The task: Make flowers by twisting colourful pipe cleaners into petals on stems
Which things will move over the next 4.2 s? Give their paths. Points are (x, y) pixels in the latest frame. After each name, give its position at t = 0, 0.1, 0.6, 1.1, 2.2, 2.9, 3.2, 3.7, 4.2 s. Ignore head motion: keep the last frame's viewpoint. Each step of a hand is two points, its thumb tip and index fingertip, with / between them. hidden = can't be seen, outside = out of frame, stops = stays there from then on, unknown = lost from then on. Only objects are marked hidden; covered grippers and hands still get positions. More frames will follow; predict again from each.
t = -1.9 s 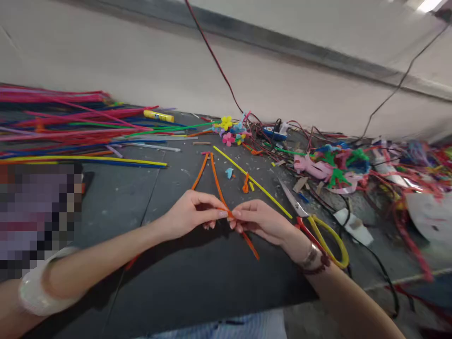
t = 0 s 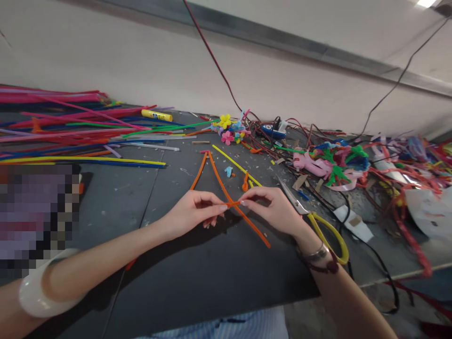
orange pipe cleaner: (235, 206) (235, 206) (233, 207) (219, 202) (209, 215) (211, 205) (211, 208) (210, 211) (210, 214)
orange pipe cleaner: (192, 188) (192, 188) (192, 188) (160, 258) (200, 237) stops
small orange pipe cleaner petal: (232, 203) (232, 201) (251, 181) stops
left hand: (228, 208)/(224, 217) (227, 210)/(228, 212) (224, 223)/(237, 214) (214, 208)/(229, 199) (225, 214)/(233, 213) (227, 212)/(221, 220) (228, 215)/(221, 225) (229, 218)/(223, 229) (228, 226)/(233, 225)
right hand: (242, 203)/(240, 205) (245, 199)/(242, 201) (242, 221)/(248, 222) (245, 233)/(242, 234) (235, 210)/(232, 211) (240, 214)/(233, 199) (234, 223)/(229, 199) (237, 223)/(231, 211) (234, 230)/(229, 219)

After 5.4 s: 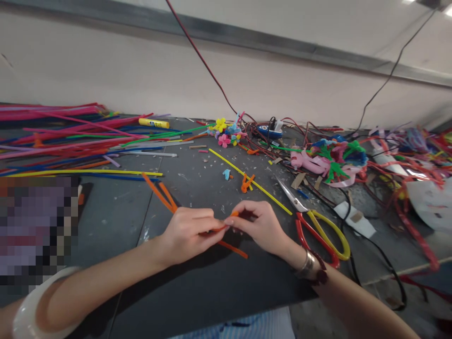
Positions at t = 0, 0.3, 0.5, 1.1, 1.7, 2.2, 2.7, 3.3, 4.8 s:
orange pipe cleaner: (201, 226) (202, 218) (202, 221) (199, 216) (199, 215) (199, 212) (192, 238) (214, 256) (246, 252)
left hand: (226, 227)/(226, 232) (224, 213)/(228, 218) (226, 215)/(227, 226) (221, 219)/(229, 212) (226, 215)/(224, 223) (227, 210)/(225, 217) (228, 218)/(233, 219) (229, 207)/(229, 208) (224, 206)/(220, 205)
right hand: (227, 223)/(230, 224) (228, 213)/(229, 212) (232, 208)/(229, 210) (236, 214)/(234, 222) (230, 224)/(232, 234) (238, 217)/(230, 206) (240, 213)/(233, 214) (227, 216)/(222, 229) (222, 219)/(222, 215)

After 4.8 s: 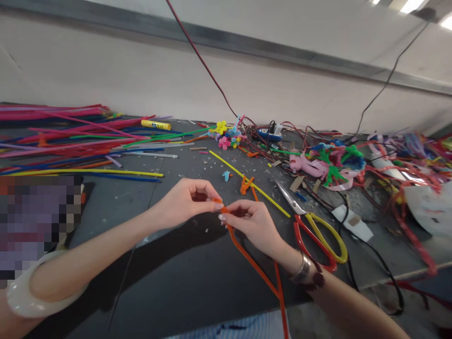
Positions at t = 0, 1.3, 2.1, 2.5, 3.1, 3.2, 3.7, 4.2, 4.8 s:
orange pipe cleaner: (243, 252) (255, 248) (253, 237) (256, 241) (249, 228) (249, 231) (259, 244) (249, 224) (252, 224)
left hand: (223, 207)/(218, 205) (223, 211)/(217, 209) (224, 207)/(218, 205) (224, 215)/(217, 212) (228, 217)/(219, 213) (227, 213)/(219, 213) (222, 221)/(233, 213) (222, 214)/(225, 216) (221, 218)/(230, 218)
right hand: (221, 219)/(221, 216) (225, 222)/(229, 225) (229, 219)/(230, 221) (234, 223)/(229, 225) (228, 228)/(231, 228) (233, 225)/(230, 227) (228, 217)/(230, 222) (231, 217)/(227, 218) (230, 216)/(227, 219)

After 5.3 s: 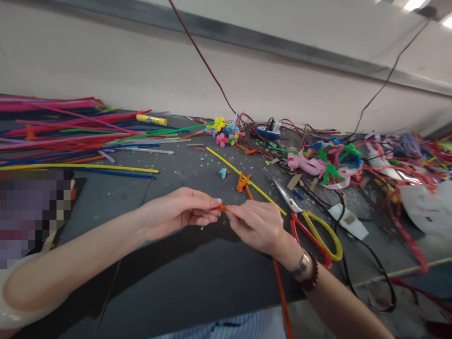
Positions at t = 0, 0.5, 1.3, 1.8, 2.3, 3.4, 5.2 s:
orange pipe cleaner: (249, 226) (257, 198) (196, 243) (189, 234) (188, 235) (183, 237) (178, 226)
orange pipe cleaner: (275, 264) (275, 264) (275, 264) (275, 264) (275, 264) (275, 264) (171, 160)
red and yellow scissors: (299, 214) (299, 214) (299, 214) (305, 209) (317, 233) (257, 252) (299, 204)
left hand: (223, 205)/(220, 213) (227, 210)/(233, 199) (216, 222)/(216, 229) (204, 213)/(204, 218) (203, 214)/(205, 219) (204, 218)/(205, 225) (202, 216)/(205, 225)
right hand: (231, 217)/(226, 215) (266, 171)/(261, 177) unknown

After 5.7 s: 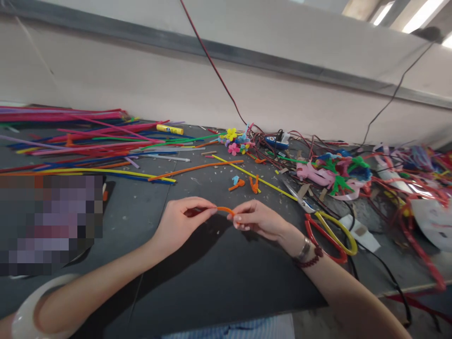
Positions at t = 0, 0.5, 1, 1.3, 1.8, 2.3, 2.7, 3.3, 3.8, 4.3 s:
orange pipe cleaner: (201, 211) (210, 235) (208, 239) (204, 246) (207, 256) (216, 225) (219, 218) (221, 218) stops
left hand: (216, 213)/(217, 213) (226, 224)/(231, 227) (228, 226)/(228, 235) (229, 240)/(227, 245) (230, 255)/(227, 261) (225, 230)/(224, 237) (222, 225)/(225, 223) (219, 225)/(222, 225) (222, 224)/(219, 227) (223, 221)/(216, 215)
right hand: (231, 224)/(228, 226) (227, 223)/(220, 221) (229, 219)/(225, 216) (230, 228)/(220, 228) (229, 251)/(223, 244) (222, 221)/(224, 224) (228, 214)/(228, 221) (226, 220)/(226, 230) (225, 228)/(225, 234) (229, 224)/(228, 233)

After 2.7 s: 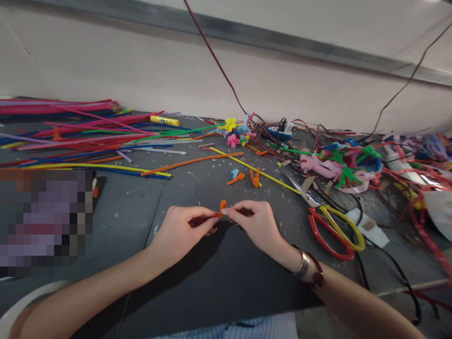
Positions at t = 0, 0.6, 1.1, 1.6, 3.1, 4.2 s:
orange pipe cleaner: (216, 215) (218, 214) (218, 216) (219, 217) (219, 226) (224, 225)
left hand: (219, 222)/(223, 220) (216, 222)/(220, 222) (220, 221)/(217, 225) (220, 218)/(213, 212) (219, 219)/(215, 219) (219, 220)/(217, 219)
right hand: (226, 210)/(227, 217) (224, 217)/(225, 228) (223, 226)/(223, 231) (227, 221)/(226, 230) (218, 230)/(213, 234) (223, 224)/(223, 232)

